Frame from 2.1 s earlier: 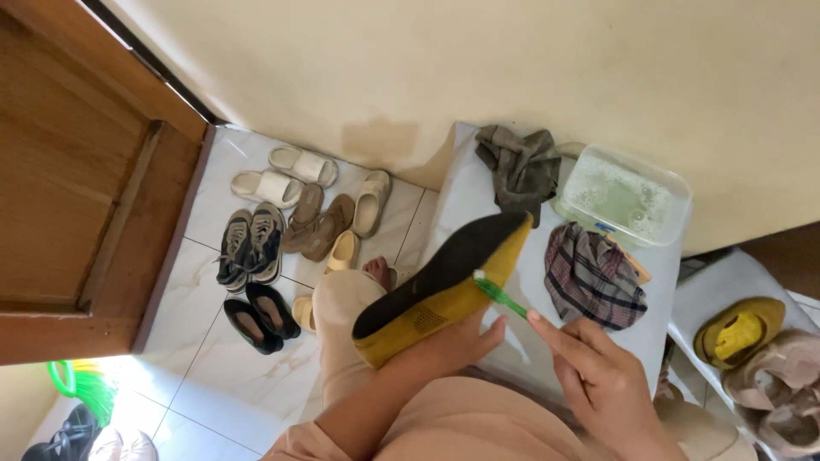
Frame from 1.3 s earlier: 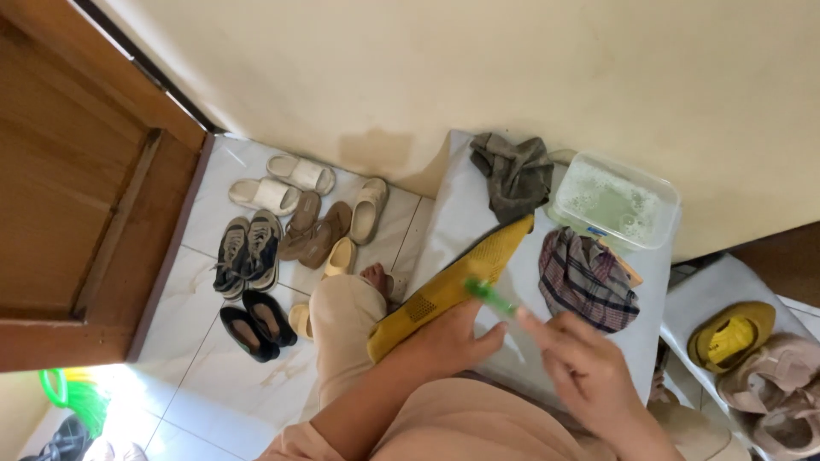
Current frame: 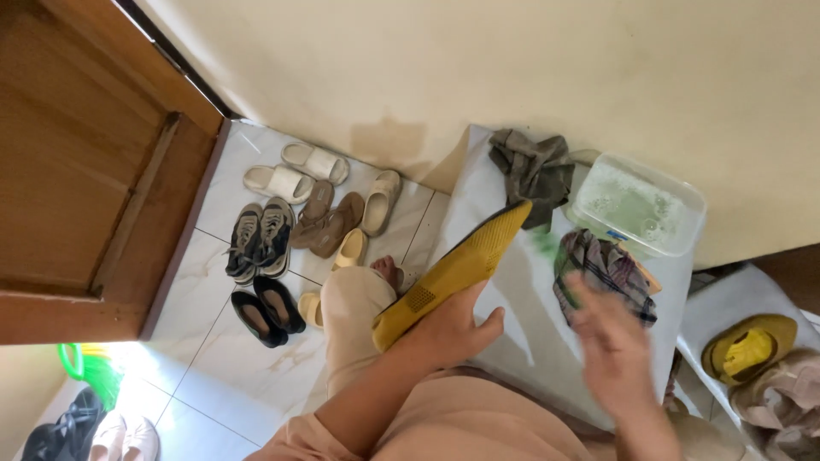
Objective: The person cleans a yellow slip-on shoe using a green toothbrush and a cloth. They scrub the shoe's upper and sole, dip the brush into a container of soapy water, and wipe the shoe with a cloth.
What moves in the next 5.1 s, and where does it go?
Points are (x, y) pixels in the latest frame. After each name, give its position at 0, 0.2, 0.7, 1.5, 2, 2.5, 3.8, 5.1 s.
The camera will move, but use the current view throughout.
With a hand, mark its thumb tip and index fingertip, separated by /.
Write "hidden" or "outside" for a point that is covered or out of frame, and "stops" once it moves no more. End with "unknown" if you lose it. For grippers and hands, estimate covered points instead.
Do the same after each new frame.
yellow slip-on shoe: (452, 274) (456, 270) (461, 284) (475, 282) (490, 281) (489, 278) (486, 282) (480, 277)
green toothbrush: (557, 262) (527, 283) (497, 316) (528, 300) (540, 298) (657, 286) (654, 226) (498, 307)
left hand: (496, 315)/(493, 284) (490, 328)/(489, 286) (488, 342)/(484, 333) (479, 357)/(492, 305) (483, 350)/(497, 297) (483, 280)/(481, 292) (453, 329)/(461, 305) (462, 309)/(441, 262)
right hand: (575, 320)/(571, 277) (572, 349)/(545, 301) (553, 374)/(516, 327) (571, 369)/(542, 321) (579, 365)/(553, 316) (654, 331)/(668, 292) (690, 245)/(658, 231) (525, 341)/(506, 316)

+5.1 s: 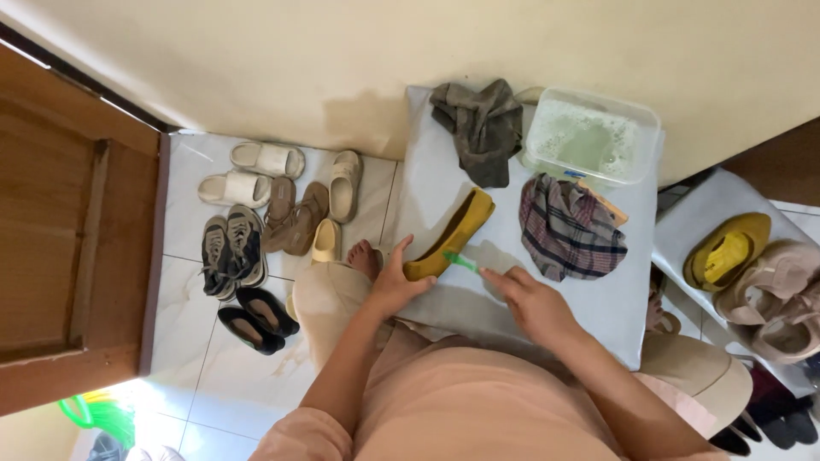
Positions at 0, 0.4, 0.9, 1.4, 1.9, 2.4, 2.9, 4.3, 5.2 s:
green toothbrush: (474, 266) (494, 239) (476, 255) (481, 251) (484, 250) (463, 265) (452, 270) (443, 284) (484, 220)
left hand: (439, 276)/(411, 233) (435, 273)/(410, 235) (429, 271)/(411, 237) (431, 270)/(410, 237) (429, 269)/(409, 237) (429, 271)/(409, 239) (425, 269)/(415, 244) (426, 281)/(415, 255) (431, 284)/(416, 261)
right hand: (507, 294)/(483, 274) (516, 273)/(501, 243) (507, 294)/(483, 264) (512, 290)/(496, 277) (515, 286)/(494, 256) (497, 298)/(473, 273) (486, 308)/(460, 275) (486, 314)/(452, 286) (516, 242)/(489, 225)

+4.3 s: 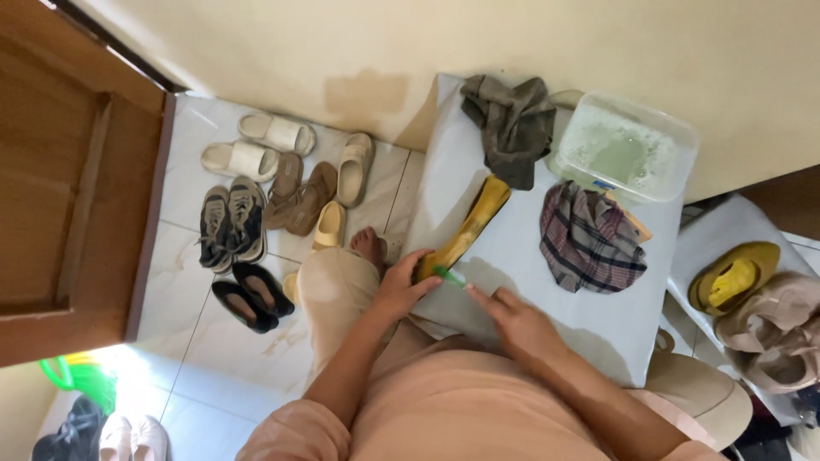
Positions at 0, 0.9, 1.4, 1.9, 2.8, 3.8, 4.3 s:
yellow slip-on shoe: (466, 232) (468, 236) (468, 237) (472, 229) (457, 243) stops
green toothbrush: (460, 283) (511, 224) (517, 220) (496, 240) (500, 244) (487, 259) (494, 257)
left hand: (443, 278)/(433, 251) (448, 282)/(433, 257) (448, 283)/(435, 259) (471, 255)/(456, 239) (457, 225)/(452, 226) stops
right hand: (500, 318)/(469, 286) (541, 250)/(515, 228) (544, 248)/(520, 227) (521, 273)/(504, 242) (526, 283)/(507, 249) (507, 280)/(491, 256) (513, 279)/(499, 255)

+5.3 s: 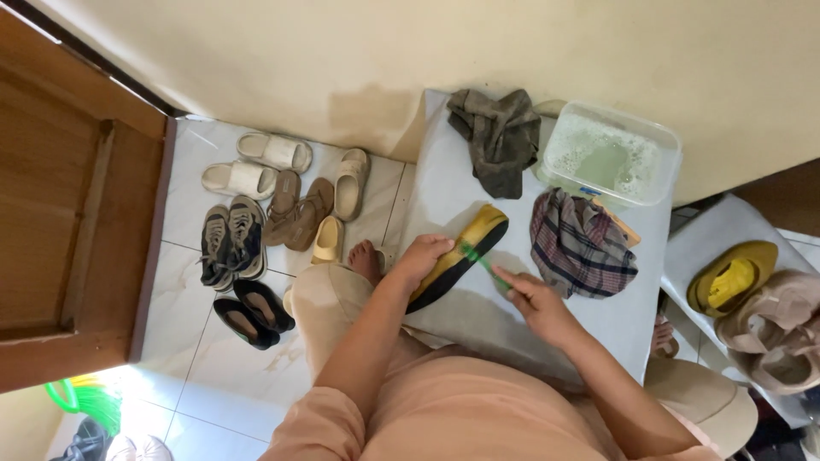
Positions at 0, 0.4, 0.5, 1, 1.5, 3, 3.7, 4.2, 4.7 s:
green toothbrush: (491, 270) (504, 258) (518, 247) (523, 237) (493, 262) (500, 251) (487, 263) (486, 263) (509, 248)
left hand: (453, 241)/(452, 243) (464, 246)/(460, 245) (469, 253)/(463, 249) (468, 258)/(463, 254) (471, 260)/(465, 257) (462, 280)/(458, 253) (463, 271)/(457, 244) stops
right hand: (510, 292)/(492, 268) (528, 284)/(513, 257) (534, 285)/(521, 253) (545, 270)/(528, 242) (518, 284)/(497, 262) (521, 287)/(506, 253) (509, 297)/(497, 290) (505, 291)/(492, 266) (526, 277)/(513, 248)

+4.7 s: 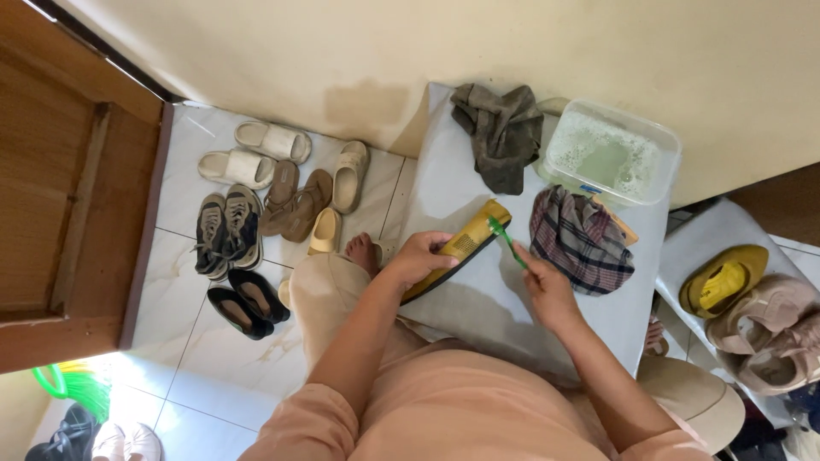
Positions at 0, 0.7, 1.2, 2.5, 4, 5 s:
green toothbrush: (510, 246) (488, 269) (505, 257) (479, 276) (505, 250) (500, 256)
left hand: (460, 266)/(456, 241) (463, 266)/(458, 240) (463, 269)/(457, 243) (463, 269)/(451, 243) (468, 289)/(462, 248) (460, 284)/(459, 249)
right hand: (527, 276)/(514, 246) (505, 295)/(489, 273) (514, 283)/(505, 254) (500, 298)/(479, 275) (528, 278)/(515, 262) (516, 283)/(508, 276)

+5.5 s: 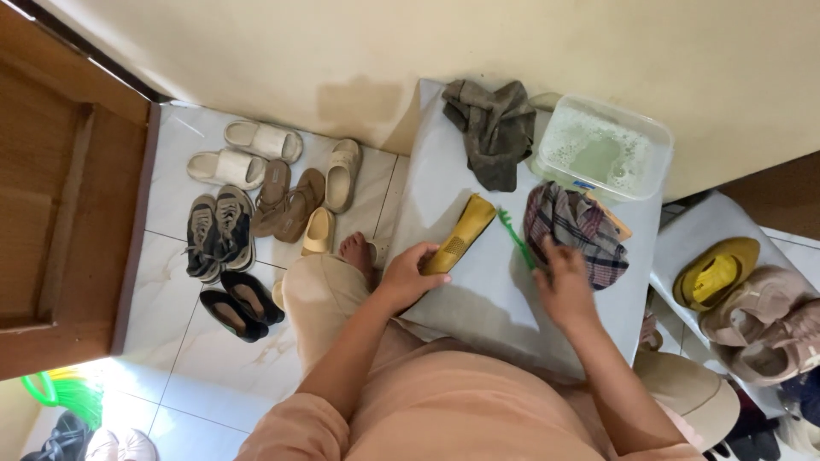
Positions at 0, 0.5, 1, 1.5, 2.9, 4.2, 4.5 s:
yellow slip-on shoe: (455, 242) (454, 246) (460, 233) (475, 240) (473, 232) (451, 259) (455, 241)
plaid cloth: (575, 233) (560, 221) (403, 281) (417, 279) (428, 259) (486, 210) (407, 281)
left hand: (449, 280)/(440, 250) (427, 295)/(415, 257) (430, 293)/(422, 279) (431, 293)/(432, 270) (431, 291)/(425, 283) (427, 297)/(424, 277) (417, 311)/(413, 308)
right hand: (535, 275)/(545, 240) (565, 246)/(564, 219) (433, 299)/(410, 288) (442, 303)/(418, 289) (454, 285)/(434, 267) (506, 231)/(492, 216) (432, 300)/(409, 298)

